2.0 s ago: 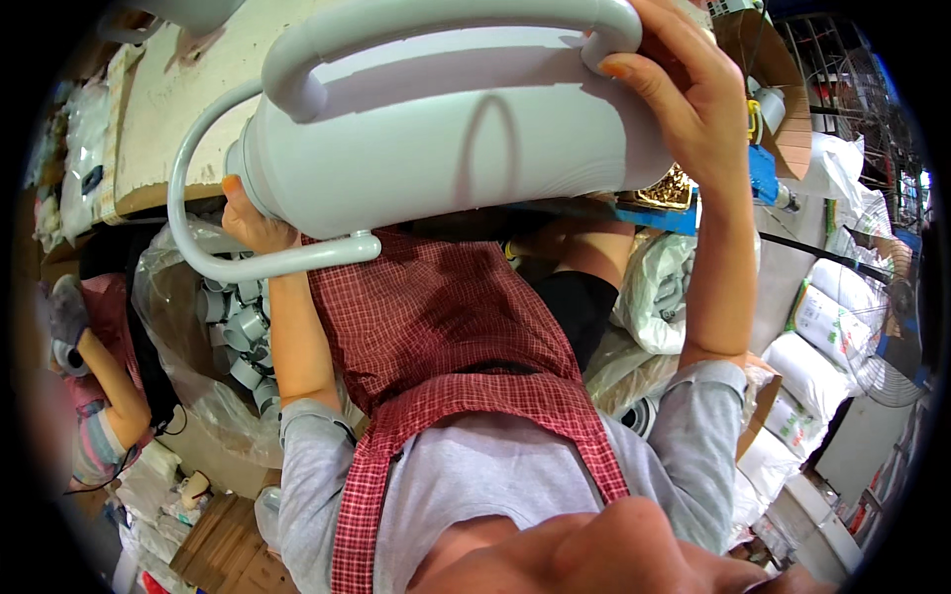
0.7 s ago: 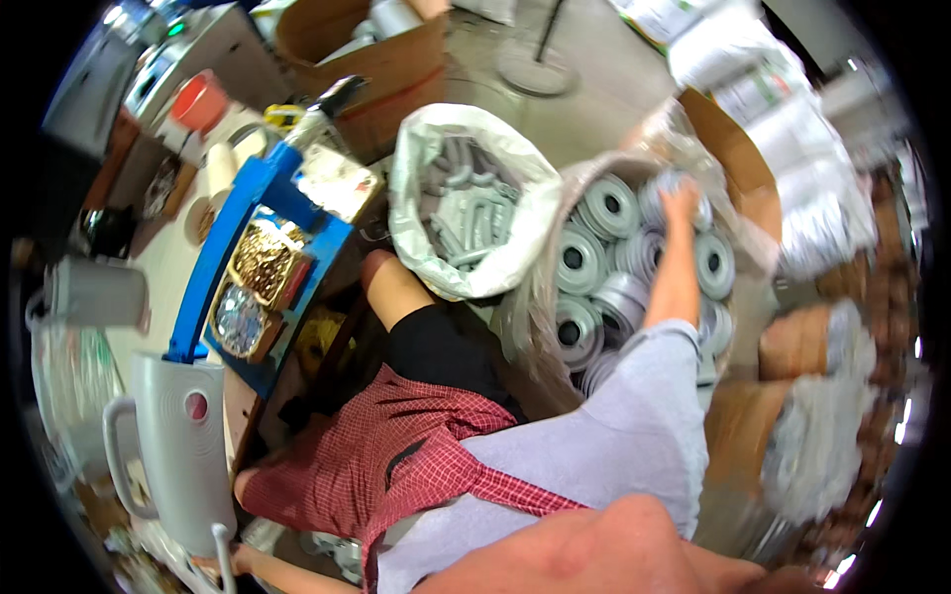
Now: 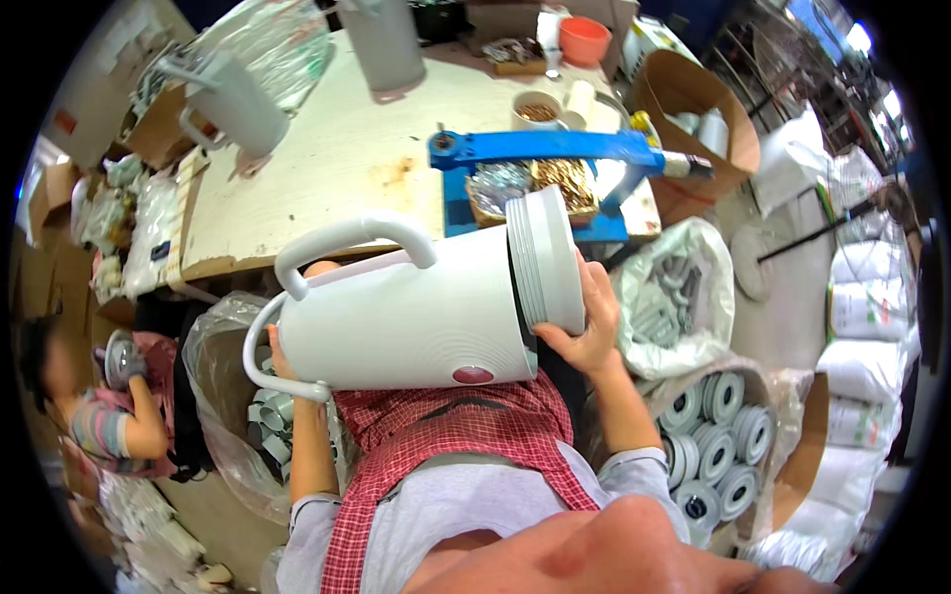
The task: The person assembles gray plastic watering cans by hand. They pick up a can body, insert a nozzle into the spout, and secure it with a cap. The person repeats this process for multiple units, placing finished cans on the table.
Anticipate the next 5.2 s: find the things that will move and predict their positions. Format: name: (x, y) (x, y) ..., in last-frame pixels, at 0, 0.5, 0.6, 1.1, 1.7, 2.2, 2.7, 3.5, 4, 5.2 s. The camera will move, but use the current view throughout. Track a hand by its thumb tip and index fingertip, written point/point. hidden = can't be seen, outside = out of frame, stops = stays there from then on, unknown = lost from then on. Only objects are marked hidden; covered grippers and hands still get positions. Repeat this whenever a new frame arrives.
gray plastic can body with loop handle: (409, 319) (322, 310) (295, 313) (223, 253) (198, 182) (202, 171) stops
gray plastic can body with loop handle: (383, 42) (383, 42) (383, 42) (383, 42) (380, 37) (329, 212) (383, 327) (403, 323) (403, 317) (382, 309)
round gray threaded base cap: (547, 260) (408, 233) (384, 218) (296, 159) (233, 220) hidden hidden hidden hidden hidden
left hand: (267, 330)/(288, 313) (212, 386)/(229, 365) (195, 408)/(209, 382) (122, 353)/(139, 330) (161, 124)/(159, 133) (177, 174)/(191, 157) (280, 240)/(313, 223) (320, 227)/(338, 224) (316, 232)/(328, 229) (237, 277)/(254, 278)
right hand: (542, 324)/(578, 260) (415, 326)/(407, 227) (392, 291)/(383, 216) (304, 150)/(313, 162) (350, 3)/outside (301, 48)/(310, 54) (561, 197)/(564, 188) (572, 199)/(572, 190) (450, 131)/(454, 129) (479, 141)/(470, 129)

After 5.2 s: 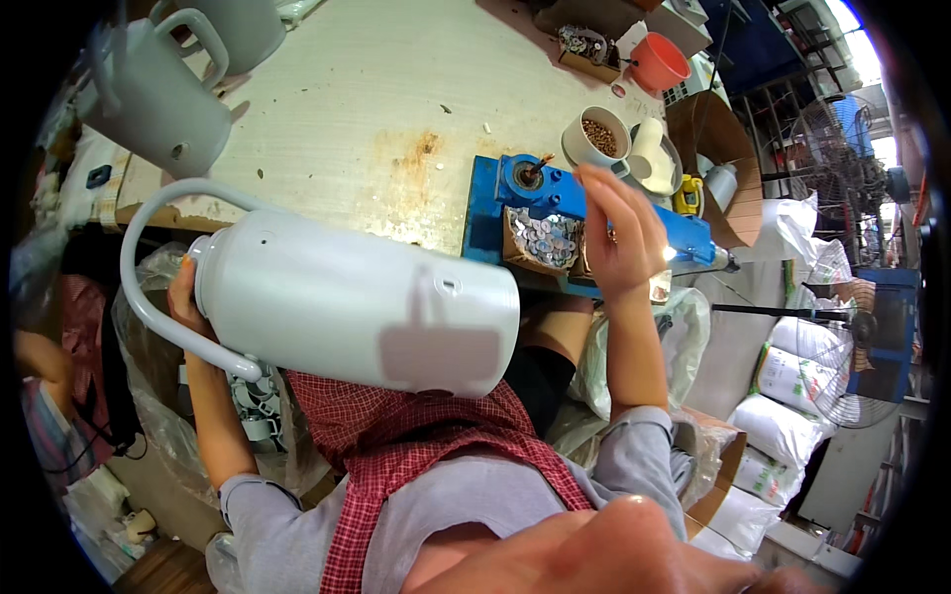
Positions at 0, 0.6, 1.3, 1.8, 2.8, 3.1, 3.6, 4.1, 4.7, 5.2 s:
gray plastic can body with loop handle: (357, 304) (350, 240) (575, 195) (569, 193) (482, 188) (516, 184) (529, 178) (567, 204) (540, 186) (534, 189)
gray plastic side handle: hidden hidden hidden hidden hidden hidden (638, 346) (711, 331) (598, 155) (590, 153)
left hand: (184, 263)/(206, 262) (168, 278)/(192, 252) (409, 193)/(421, 220) (407, 187)/(413, 215) (337, 168)/(337, 147) (358, 153)/(371, 142) (348, 152)/(371, 144) (400, 163)/(415, 192) (456, 178)/(461, 193) (461, 178)/(462, 188)
right hand: (579, 192)/(584, 180) (574, 193)/(584, 166) (668, 276)/(674, 260) (669, 272)/(675, 257) (645, 337)/(651, 335) (611, 373)/(623, 366) (623, 370)/(632, 365) (708, 319)/(719, 305) (590, 177)/(590, 132) (580, 171)/(584, 129)

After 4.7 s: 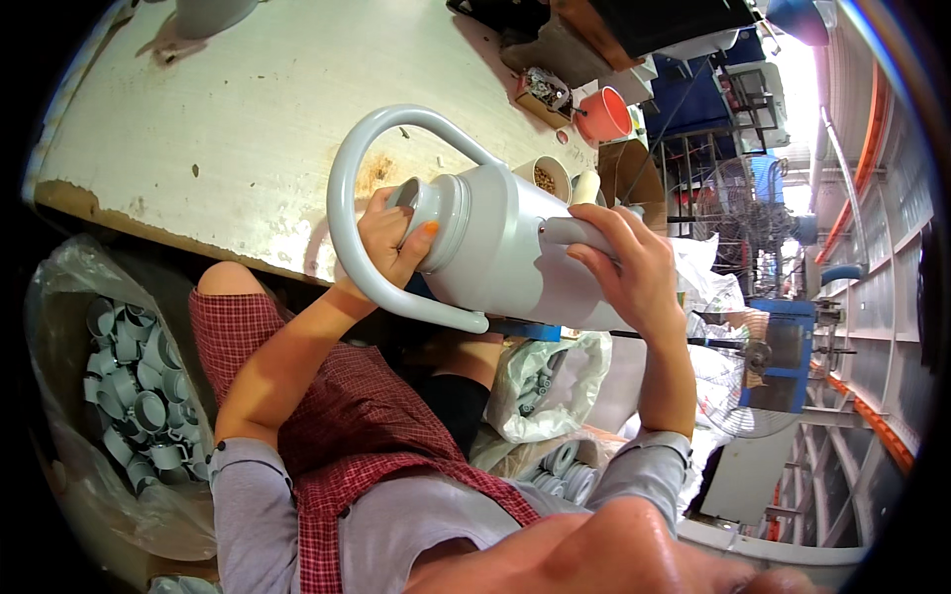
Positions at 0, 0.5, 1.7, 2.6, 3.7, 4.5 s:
gray plastic can body with loop handle: (513, 245) (509, 249) (538, 243) (295, 272) (276, 278) (306, 263)
gray plastic side handle: (582, 233) (576, 230) (604, 199) (248, 163) (190, 164) (252, 152)
left hand: (434, 225)/(427, 236) (440, 227)/(431, 232) (408, 177)/(410, 187) (92, 325)/(123, 285) (83, 355)/(108, 308) (104, 317)/(132, 285)
right hand: (570, 250)/(581, 211) (564, 244)/(574, 206) (550, 223)/(582, 187) (559, 287)/(561, 281) (501, 287)/(504, 276) (545, 232)/(554, 219)

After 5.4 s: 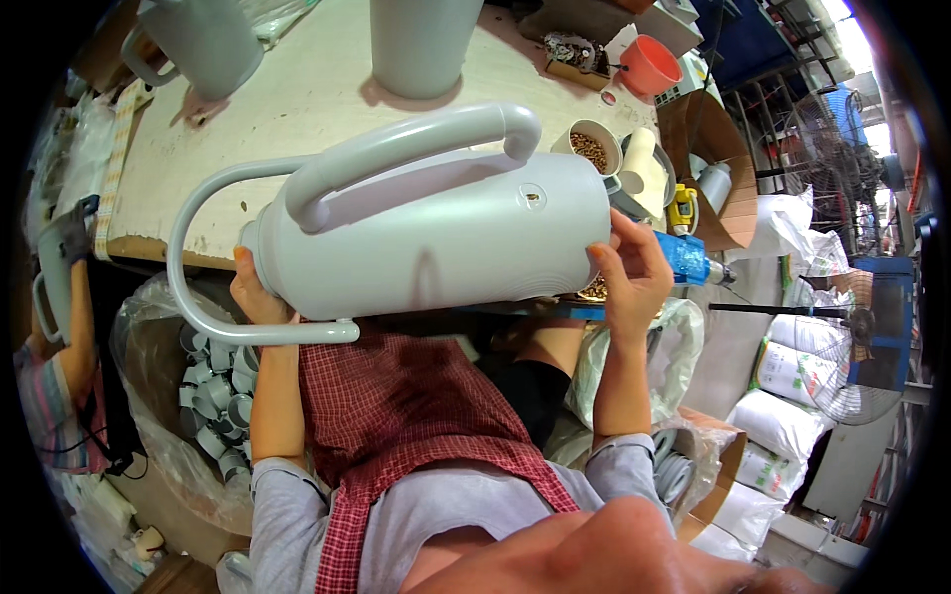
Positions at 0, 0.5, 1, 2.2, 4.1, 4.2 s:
gray plastic can body with loop handle: (434, 238) (427, 234) (422, 240) (252, 169) (300, 400) (292, 398)
round gray threaded base cap: hidden hidden hidden (646, 455) (446, 385) (431, 386)
gray plastic side handle: (409, 141) (424, 138) (429, 138) (183, 86) (248, 331) (241, 331)
left hand: (235, 251)/(273, 243) (235, 246)/(272, 249) (232, 243)/(267, 238) (212, 247)/(231, 222) (161, 441)/(173, 407) (160, 441)/(171, 407)
right hand: (588, 248)/(609, 212) (531, 160)/(522, 108) (533, 196)/(521, 144) (624, 456)/(644, 448) (559, 369)/(465, 234) (546, 377)/(465, 239)

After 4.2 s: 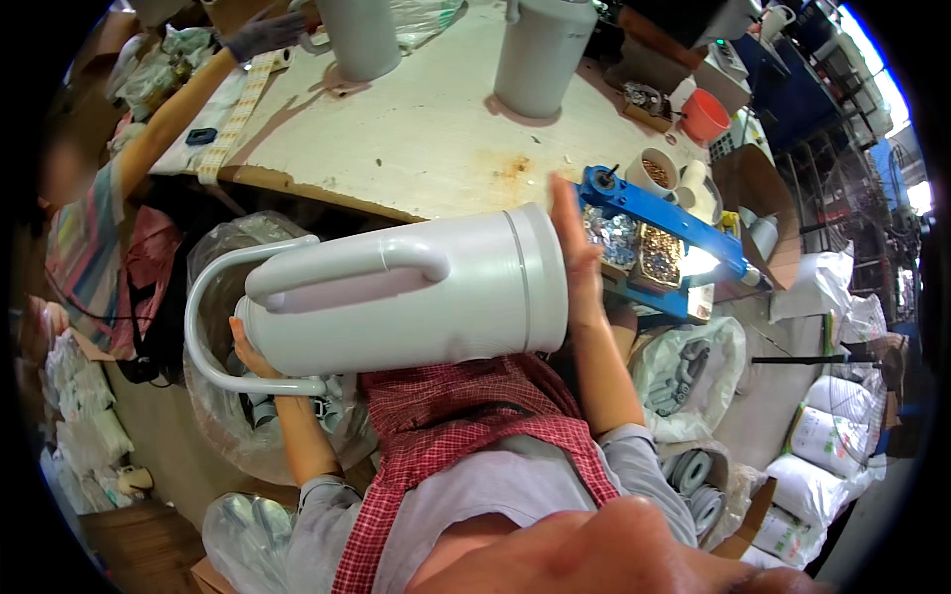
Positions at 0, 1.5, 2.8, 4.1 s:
gray plastic can body with loop handle: (401, 297) (281, 95) stops
gray plastic can body with loop handle: (539, 58) (451, 290) (471, 308) (459, 305)
gray plastic side handle: (346, 261) (332, 50) stops
left hand: (232, 321)/(257, 297) (370, 112)/(433, 87) (426, 206)/(460, 185) (409, 205)/(408, 218)
right hand: (633, 251)/(577, 183) (485, 160)/(478, 122) (664, 259)/(672, 261) (617, 169)/(621, 166)

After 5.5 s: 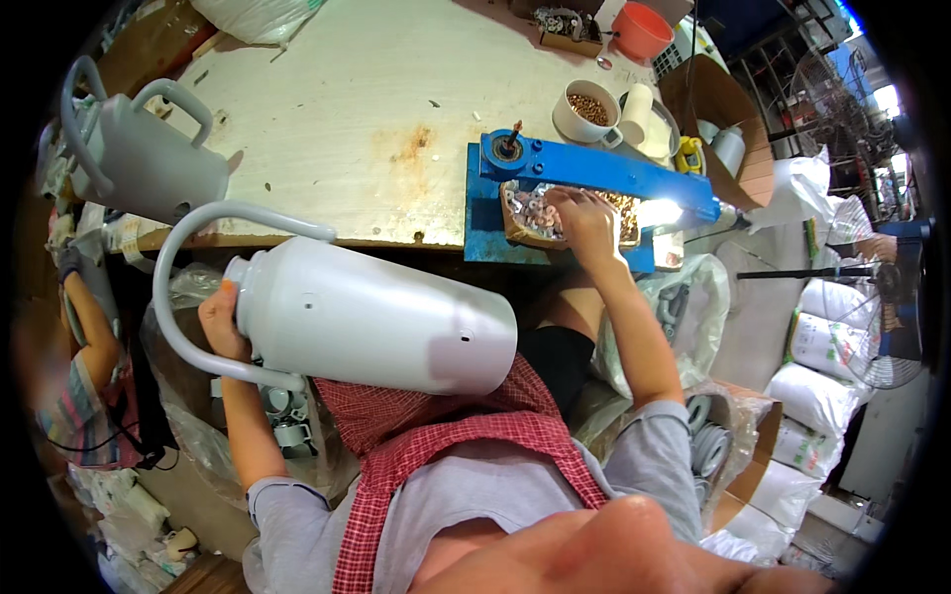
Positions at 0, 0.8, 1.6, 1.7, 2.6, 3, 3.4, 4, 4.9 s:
gray plastic can body with loop handle: (376, 318) (358, 297) (361, 199) (375, 181) (560, 159) (528, 179) (485, 175) (531, 173) (518, 160)
gray plastic side handle: hidden hidden hidden hidden hidden hidden hidden (730, 321) (559, 123)
left hand: (225, 285)/(237, 305) (198, 323)/(221, 296) (188, 271)/(212, 250) (198, 249)/(224, 229) (406, 156)/(427, 171) (359, 162)/(380, 159) (322, 144)/(353, 135) (353, 148)/(377, 138) (457, 151)/(455, 169)
right hand: (557, 207)/(552, 197) (582, 170)/(578, 156) (538, 189)/(555, 135) (547, 209)/(559, 163) (679, 236)/(682, 218) (655, 265)/(668, 253) (661, 301)/(667, 292) (730, 324)/(744, 307) (557, 146)/(549, 111)

